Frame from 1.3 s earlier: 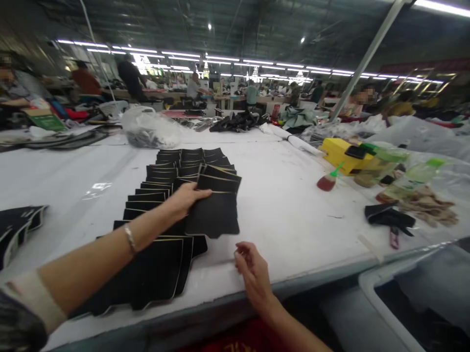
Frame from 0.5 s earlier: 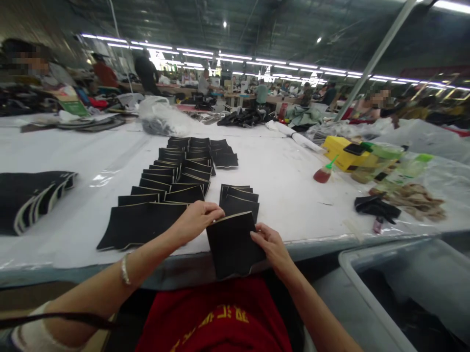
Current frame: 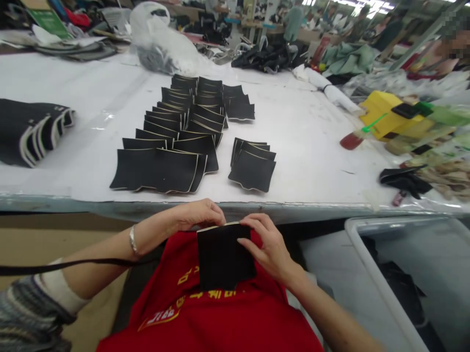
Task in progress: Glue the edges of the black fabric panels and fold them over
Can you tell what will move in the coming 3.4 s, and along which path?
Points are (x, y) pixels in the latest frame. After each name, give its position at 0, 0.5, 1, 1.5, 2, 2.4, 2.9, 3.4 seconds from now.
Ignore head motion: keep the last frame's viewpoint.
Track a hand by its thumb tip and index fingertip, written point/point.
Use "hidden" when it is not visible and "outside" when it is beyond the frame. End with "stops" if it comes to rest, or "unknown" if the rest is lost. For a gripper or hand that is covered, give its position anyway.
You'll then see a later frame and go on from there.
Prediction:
black fabric panel: (225, 257) (221, 260) (216, 264) (224, 266) (226, 269) stops
left hand: (224, 226)/(224, 230) (228, 226)/(221, 231) (218, 228)/(215, 233) (215, 239)/(221, 234) (213, 241)/(219, 241) (215, 242)/(220, 244) (215, 243)/(223, 247) (227, 239)/(228, 245)
right hand: (242, 236)/(240, 224) (226, 235)/(228, 228) (220, 251)/(225, 251) (230, 242)/(233, 246) (230, 240)/(232, 245) (229, 240)/(231, 244) (228, 238)/(230, 242) (229, 236)/(232, 240)

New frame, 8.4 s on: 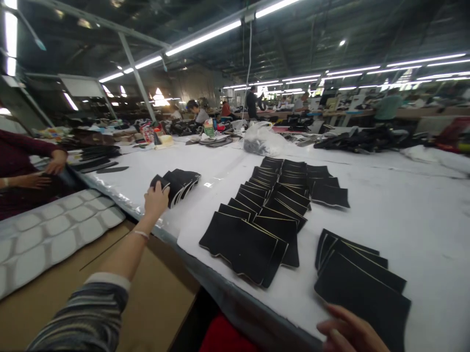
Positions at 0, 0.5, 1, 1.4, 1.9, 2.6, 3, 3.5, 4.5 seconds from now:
black fabric panel: (361, 295) (347, 294) (345, 331) outside outside outside outside outside outside

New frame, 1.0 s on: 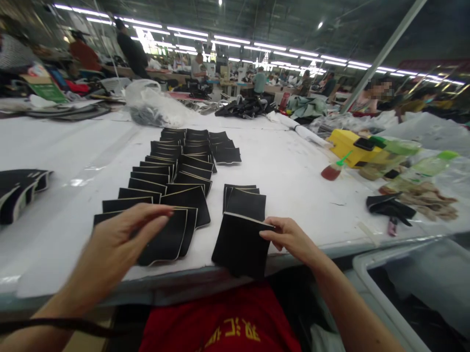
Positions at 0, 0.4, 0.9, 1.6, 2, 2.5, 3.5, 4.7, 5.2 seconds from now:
black fabric panel: (242, 245) (239, 325) (235, 341) outside outside outside (243, 351) outside outside
left hand: (168, 218)/(172, 211) (235, 287)/(225, 301) (235, 294)/(229, 304) (230, 301)/(223, 311) (225, 296)/(222, 304) (239, 301)/(235, 311) (226, 308)/(232, 310) (235, 328)/(239, 333) (236, 328)/(247, 330)
right hand: (259, 232)/(265, 236) (255, 296)/(258, 297) (245, 303)/(242, 291) (232, 311)/(237, 303) (233, 326)/(241, 320) (245, 323)/(250, 329) (241, 309)/(248, 315) (241, 323)/(248, 325) (242, 324)/(248, 324)

